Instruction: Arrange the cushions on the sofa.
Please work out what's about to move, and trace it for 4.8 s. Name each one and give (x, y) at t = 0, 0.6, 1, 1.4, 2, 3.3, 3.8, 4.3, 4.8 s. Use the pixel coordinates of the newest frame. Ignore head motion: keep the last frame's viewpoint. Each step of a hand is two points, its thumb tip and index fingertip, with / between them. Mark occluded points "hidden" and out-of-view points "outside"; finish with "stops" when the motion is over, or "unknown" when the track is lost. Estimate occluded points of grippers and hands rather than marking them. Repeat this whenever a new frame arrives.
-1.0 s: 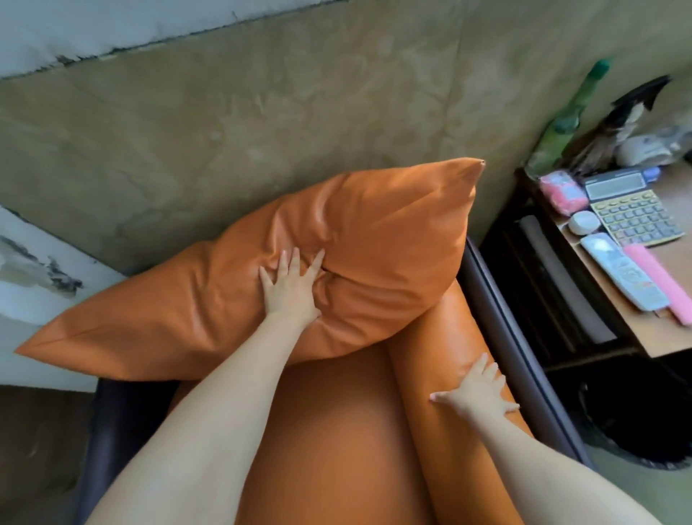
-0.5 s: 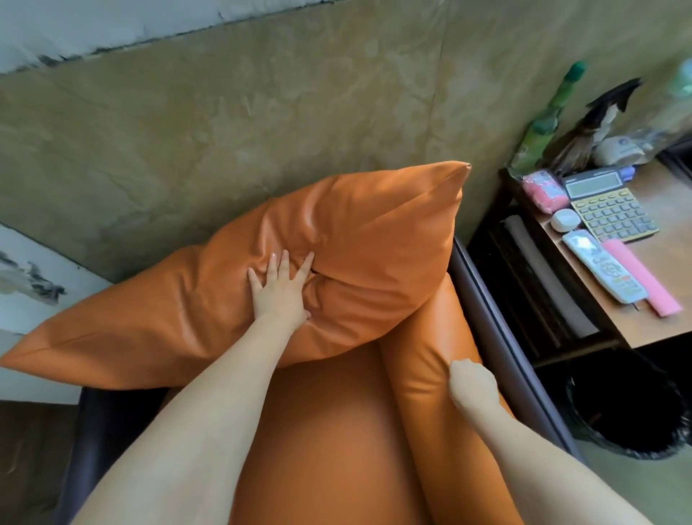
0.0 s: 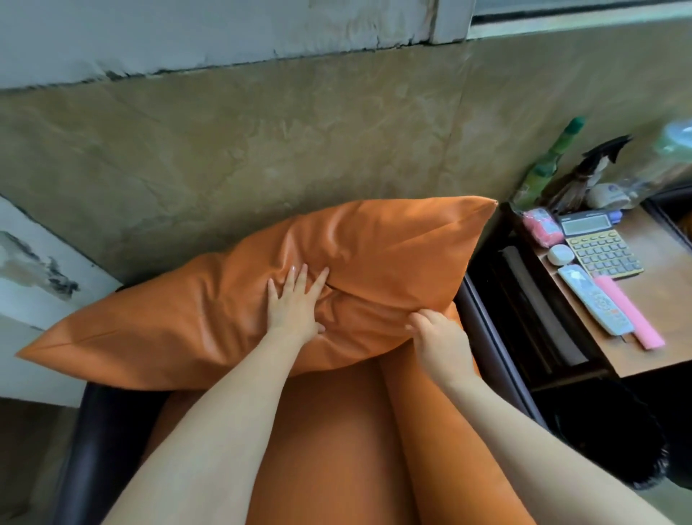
large orange leather cushion: (297, 294) (322, 289) (312, 293) (305, 302) (306, 280) (311, 301) (307, 305) stops
orange cushion with pale zipper: (168, 422) (168, 422) (168, 422) (108, 522) (134, 521) (174, 483) (174, 483) (174, 483) (152, 516)
left hand: (326, 321)/(323, 261) (254, 376)/(231, 324) (244, 455)/(196, 418) (202, 487)/(175, 445) (128, 522)/(134, 518) (255, 306)/(240, 275) (265, 300)/(251, 272) (277, 391)/(263, 360) outside/(210, 483)
right hand: (414, 310)/(411, 315) (311, 307)/(313, 255) (290, 313)/(303, 261) (207, 399)/(167, 342) (218, 302)/(212, 274) (342, 277)/(346, 250) (340, 276)/(344, 253) (335, 342)/(342, 317) (384, 433)/(384, 399)

